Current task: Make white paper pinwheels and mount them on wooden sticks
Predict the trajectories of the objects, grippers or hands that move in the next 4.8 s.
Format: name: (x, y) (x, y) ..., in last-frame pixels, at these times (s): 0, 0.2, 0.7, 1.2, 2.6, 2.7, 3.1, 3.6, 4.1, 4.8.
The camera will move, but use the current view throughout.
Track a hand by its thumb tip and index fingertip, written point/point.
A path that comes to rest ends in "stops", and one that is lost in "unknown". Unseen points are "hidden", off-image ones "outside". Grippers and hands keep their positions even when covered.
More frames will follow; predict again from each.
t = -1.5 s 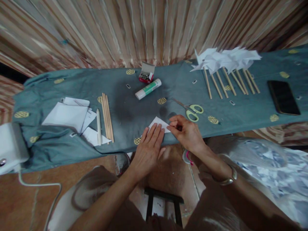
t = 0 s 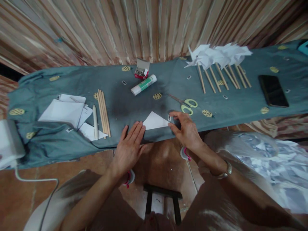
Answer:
creased white paper square: (155, 122) (154, 122) (154, 122) (147, 122) (144, 107) (145, 107) (147, 108) (127, 96) (133, 95) (134, 95)
green-handled scissors: (183, 104) (183, 104) (183, 104) (183, 104) (178, 97) (177, 96) (171, 98) (157, 113) (152, 126) (151, 125)
left hand: (146, 143)/(146, 127) (141, 145)/(142, 129) (138, 142)/(138, 127) (140, 127)/(141, 123) (136, 109)/(136, 114) (138, 109)/(137, 115) (142, 108)/(140, 111) (124, 96)/(125, 96) (130, 93)/(134, 93) (130, 94)/(135, 95)
right hand: (171, 124)/(168, 115) (173, 124)/(169, 116) (162, 127)/(162, 120) (161, 125)/(157, 126) (173, 104)/(176, 98) (171, 101)/(173, 96) (158, 102)/(163, 97) (151, 116)/(149, 115) (147, 135)/(145, 131) (146, 137)/(146, 131)

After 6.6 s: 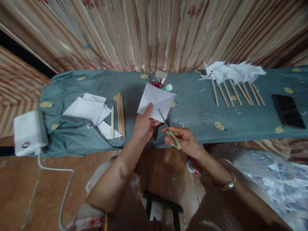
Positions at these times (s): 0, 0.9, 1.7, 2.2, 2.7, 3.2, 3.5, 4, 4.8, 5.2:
creased white paper square: (156, 103) (158, 105) (149, 101) (168, 114) (174, 114) (171, 111) (169, 111) (156, 102) (159, 104) (159, 104)
green-handled scissors: (168, 130) (168, 129) (171, 131) (198, 114) (196, 113) (191, 113) (188, 115) (175, 133) stops
left hand: (155, 103)/(156, 103) (157, 104)/(158, 106) (149, 100)/(149, 99) (167, 113)/(164, 113) (167, 107)/(171, 110) (176, 117)/(171, 118) (172, 115)/(167, 115) (161, 107)/(157, 106) (164, 109)/(160, 107) (164, 108)/(160, 107)
right hand: (163, 142)/(162, 134) (163, 141)/(163, 133) (168, 142)/(166, 139) (188, 118)/(188, 114) (184, 119)/(187, 114) (179, 118)/(184, 113) (177, 120)/(179, 116) (173, 144)/(170, 143) (171, 142)/(170, 141) (171, 142)/(170, 140)

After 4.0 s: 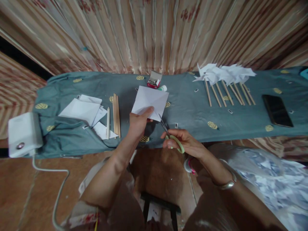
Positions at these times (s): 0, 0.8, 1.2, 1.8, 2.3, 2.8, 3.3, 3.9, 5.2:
creased white paper square: (150, 103) (153, 105) (153, 105) (152, 104) (156, 107) (157, 107) (158, 107) (158, 106) (176, 119)
green-handled scissors: (168, 133) (168, 133) (168, 132) (168, 132) (169, 132) (170, 131) (170, 130) (169, 131) (195, 111)
left hand: (154, 108)/(151, 107) (158, 109)/(154, 108) (157, 109)/(154, 108) (157, 111)/(154, 110) (160, 113)/(157, 112) (161, 114)/(158, 113) (162, 114)/(158, 113) (161, 114)/(157, 112) (175, 123)/(170, 123)
right hand: (165, 143)/(164, 143) (164, 141)/(164, 140) (164, 141)/(163, 140) (163, 141)/(164, 139) (163, 143)/(165, 138) (163, 142)/(165, 139) (162, 141)/(165, 139) (162, 140)/(165, 139) (182, 114)/(186, 111)

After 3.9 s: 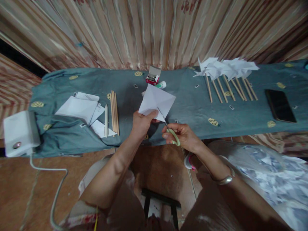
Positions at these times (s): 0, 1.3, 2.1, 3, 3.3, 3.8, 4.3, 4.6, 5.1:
creased white paper square: (157, 103) (175, 116) (184, 106) (151, 97) (146, 96) (147, 96) (150, 98) stops
green-handled scissors: (168, 128) (195, 107) (208, 99) (178, 117) (172, 126) (170, 127) stops
left hand: (160, 111)/(156, 109) (174, 120)/(170, 120) (164, 113)/(163, 116) (146, 95)/(149, 96) (138, 94)/(145, 94) (137, 95)/(145, 94) (141, 98)/(146, 95) stops
right hand: (161, 137)/(164, 137) (181, 110)/(185, 107) (191, 102)/(197, 100) (176, 120)/(169, 122) (169, 131)/(165, 134) (166, 135)/(165, 136) stops

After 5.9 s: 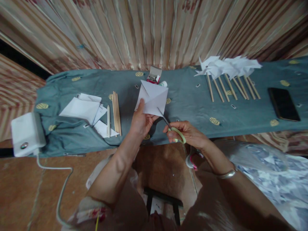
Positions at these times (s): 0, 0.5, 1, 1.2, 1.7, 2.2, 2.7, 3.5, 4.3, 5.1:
creased white paper square: (152, 99) (154, 100) (154, 100) (154, 100) (156, 101) (157, 102) (157, 102) (149, 99) (170, 122) (164, 108)
green-handled scissors: (170, 126) (170, 126) (171, 126) (171, 125) (171, 126) (171, 125) (171, 125) (175, 129) (193, 112) (185, 110)
left hand: (143, 98)/(148, 95) (145, 100)/(150, 96) (146, 99)/(151, 97) (146, 99)/(151, 97) (152, 102)/(155, 99) (153, 103)/(155, 99) (152, 103)/(155, 99) (146, 100)/(147, 97) (167, 117)/(166, 117) (162, 109)/(161, 104)
right hand: (166, 134)/(166, 135) (164, 135)/(165, 135) (165, 138)/(166, 134) (164, 137)/(166, 134) (164, 136)/(166, 134) (164, 137)/(166, 133) (163, 136)/(166, 132) (171, 139)/(172, 139) (181, 119)/(183, 114) (173, 114)/(177, 112)

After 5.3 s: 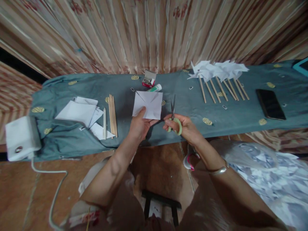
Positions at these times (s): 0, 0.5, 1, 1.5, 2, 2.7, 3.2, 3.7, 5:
creased white paper square: (147, 105) (147, 105) (150, 106) (150, 106) (150, 106) (149, 106) (151, 107) stops
green-handled scissors: (173, 119) (168, 131) (166, 131) stops
left hand: (147, 107)/(150, 103) (146, 106)/(152, 104) (148, 108)/(153, 104) (148, 108)/(153, 104) (148, 108)/(152, 104) (148, 108)/(151, 102) (150, 109)/(154, 104) (151, 109)/(155, 105) (151, 110)/(156, 106)
right hand: (164, 120)/(165, 122) (161, 136)/(162, 140) (160, 137)/(164, 141) (160, 137)/(163, 141) (159, 137)/(165, 142) (159, 138)/(164, 141) (159, 138)/(165, 140) (158, 138)/(165, 139) (159, 138)/(166, 138)

